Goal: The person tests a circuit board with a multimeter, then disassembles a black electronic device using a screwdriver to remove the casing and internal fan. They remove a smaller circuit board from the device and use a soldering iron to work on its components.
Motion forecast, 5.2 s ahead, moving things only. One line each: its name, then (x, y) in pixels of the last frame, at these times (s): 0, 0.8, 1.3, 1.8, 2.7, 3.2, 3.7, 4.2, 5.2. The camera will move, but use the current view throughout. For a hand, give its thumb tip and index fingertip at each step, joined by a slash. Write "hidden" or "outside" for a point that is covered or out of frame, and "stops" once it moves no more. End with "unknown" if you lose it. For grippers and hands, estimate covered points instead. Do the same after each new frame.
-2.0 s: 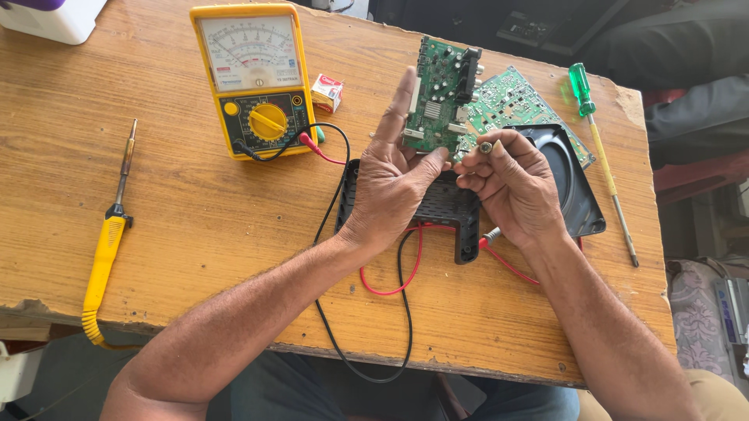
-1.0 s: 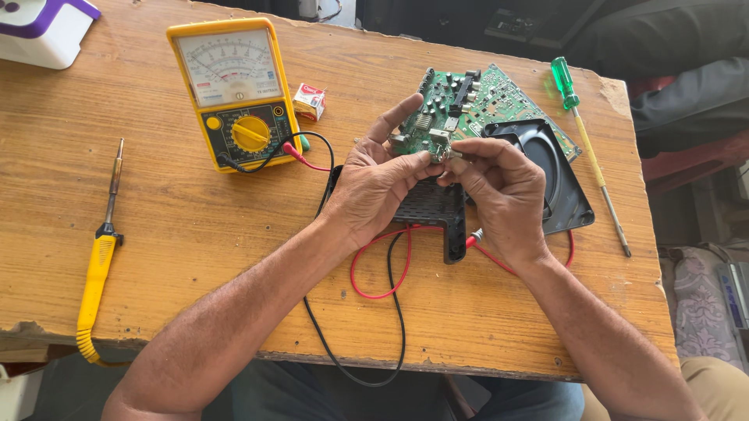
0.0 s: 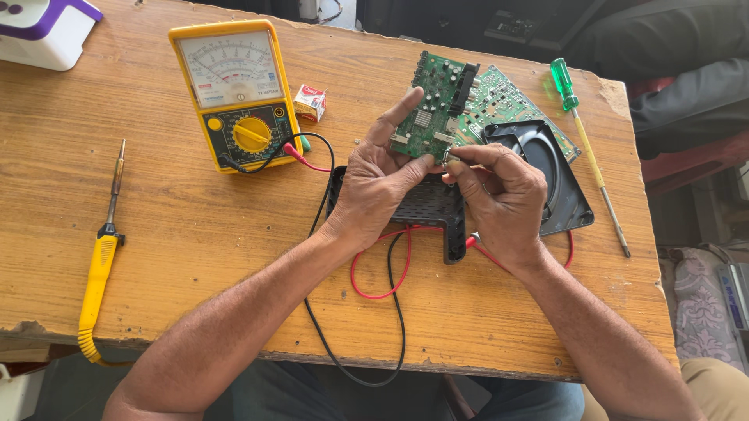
small green circuit board: (435, 108) (437, 100) (439, 118) (440, 135) (436, 136) (428, 113) (437, 109) (438, 109) (421, 89)
black perforated plastic casing: (410, 205) (410, 205) (410, 205) (410, 205) (410, 205) (410, 205) (410, 205) (410, 205) (421, 190)
left hand: (431, 160)/(419, 90) (434, 172)/(420, 88) (435, 164)/(420, 89) (431, 158)/(424, 105) (432, 155)/(436, 130) (435, 155)/(395, 76) (419, 141)/(427, 107) (411, 139)/(422, 100) (401, 133)/(395, 87)
right hand: (454, 170)/(453, 153) (452, 169)/(451, 156) (452, 171)/(454, 155) (454, 169)/(456, 153) (449, 173)/(449, 160) (454, 170)/(454, 156) (462, 167)/(462, 152) (458, 170)/(456, 154) (430, 223)/(415, 200)

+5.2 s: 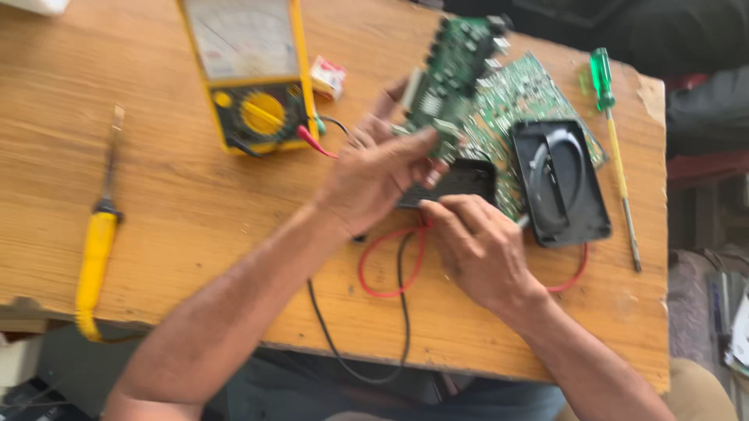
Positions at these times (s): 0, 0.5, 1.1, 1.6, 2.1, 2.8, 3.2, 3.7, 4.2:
small green circuit board: (452, 84) (375, 169) (425, 131) (423, 129) (431, 127) (433, 130) stops
small metal connector: hidden hidden (497, 158) (484, 170) (478, 180) (474, 181) (469, 182) (467, 182) (474, 181)
black perforated plastic casing: (435, 189) (451, 165) stops
left hand: (424, 134)/(421, 76) (395, 220)/(390, 185) (451, 167)/(456, 148) (444, 174)/(453, 150) (450, 177)/(465, 153) (451, 164)/(464, 150) (443, 145)/(466, 145) (440, 137)/(453, 161) (442, 134)/(460, 156)
right hand: (441, 225)/(429, 201) (492, 172)/(485, 156) (503, 166)/(500, 149) (497, 176)/(487, 162) (484, 188)/(479, 171) (480, 189)/(474, 174) stops

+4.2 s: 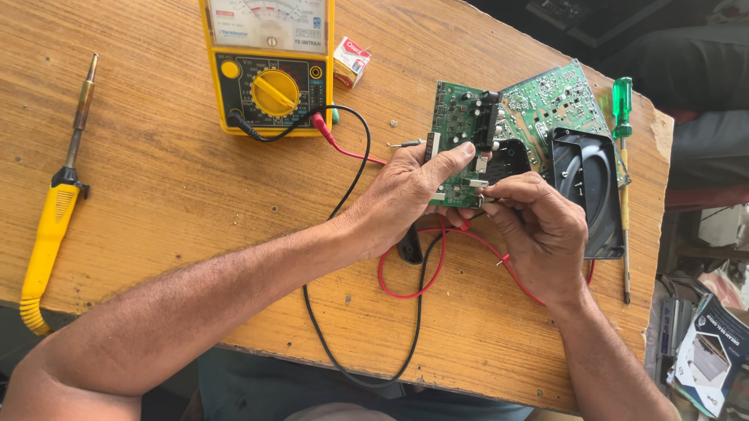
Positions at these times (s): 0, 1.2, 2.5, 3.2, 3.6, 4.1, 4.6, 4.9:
small green circuit board: (462, 143) (445, 162) (440, 168) (439, 164) (440, 164) (438, 161) (441, 162) (445, 163)
small metal connector: (487, 199) (469, 214) (463, 218) (461, 214) (463, 212) (463, 207) (471, 209) (480, 209)
left hand: (467, 148)/(479, 172) (443, 148)/(475, 171) (434, 144)/(472, 172) (433, 136)/(481, 172) (433, 137)/(481, 171) (436, 141)/(480, 170) (441, 150)/(482, 181) (446, 150)/(486, 185)
right hand: (486, 205)/(489, 194) (470, 223)/(476, 205) (463, 224)/(469, 206) (463, 223)/(466, 203) (465, 222)/(467, 199) (465, 216)/(464, 200) (477, 217)/(467, 206) (494, 213)/(474, 210)

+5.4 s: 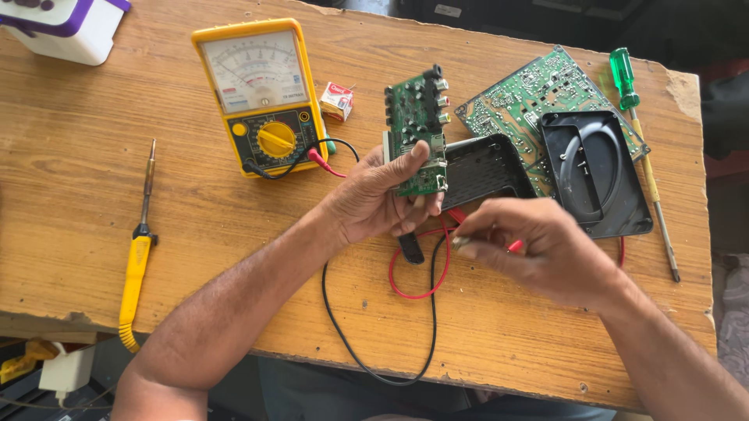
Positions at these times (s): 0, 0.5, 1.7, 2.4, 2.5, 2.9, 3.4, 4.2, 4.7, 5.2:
small green circuit board: (417, 131) (412, 109) (414, 61) (208, 102) (149, 116) (94, 152) (352, 126) (405, 118) (410, 126) (411, 125)
small metal connector: (459, 241) (413, 268) hidden (352, 237) stops
yellow soldering iron: (139, 248) (139, 248) (139, 248) (164, 249) (167, 249) (231, 248) (527, 206) (552, 251) (493, 267) (478, 267)
left hand: (414, 145)/(427, 176) (407, 139)/(421, 136) (390, 85)/(413, 21) (188, 95)/(202, 104) (132, 110)/(147, 106) (58, 121)/(90, 140) (346, 116)/(354, 99) (389, 103)/(412, 87) (401, 108)/(423, 95) (401, 107)/(424, 98)
right hand: (467, 253)/(459, 240) (420, 279)/(415, 265) (332, 264)/(325, 241) (182, 275)/(158, 271) (190, 268)/(166, 260) (250, 279)/(219, 264) (518, 223)/(541, 217) (583, 282)/(594, 254) (499, 278)/(510, 262) (484, 278)/(493, 266)

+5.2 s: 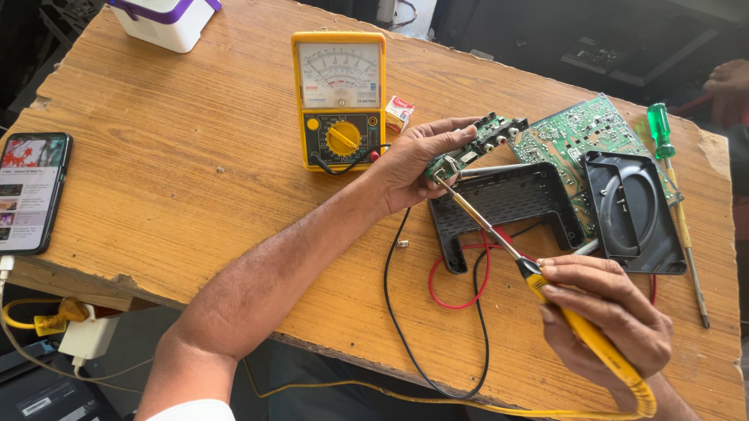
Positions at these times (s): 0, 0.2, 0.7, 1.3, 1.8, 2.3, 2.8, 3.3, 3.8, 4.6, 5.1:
small green circuit board: (473, 149) (473, 148) (472, 147) (473, 147) (473, 148) (473, 148) (474, 147) (473, 145) (473, 144) (469, 137) (467, 132)
left hand: (469, 130)/(486, 126) (468, 130)/(485, 126) (467, 130)/(483, 124) (467, 131)/(483, 123) (465, 130)/(482, 122) (467, 130)/(484, 124) (469, 130)/(485, 123) (469, 128)/(486, 120) (471, 130)/(485, 119) (463, 123)/(478, 102) (460, 119)/(472, 95)
right hand: (541, 295)/(553, 284) (538, 295)/(545, 288) (536, 294)/(541, 289) (534, 300)/(535, 295) (535, 295)/(535, 292) (532, 299)/(533, 297) (535, 302)/(534, 297) (532, 300)/(531, 299) (537, 304)/(536, 300) (535, 307)/(533, 305) (535, 308)/(534, 307)

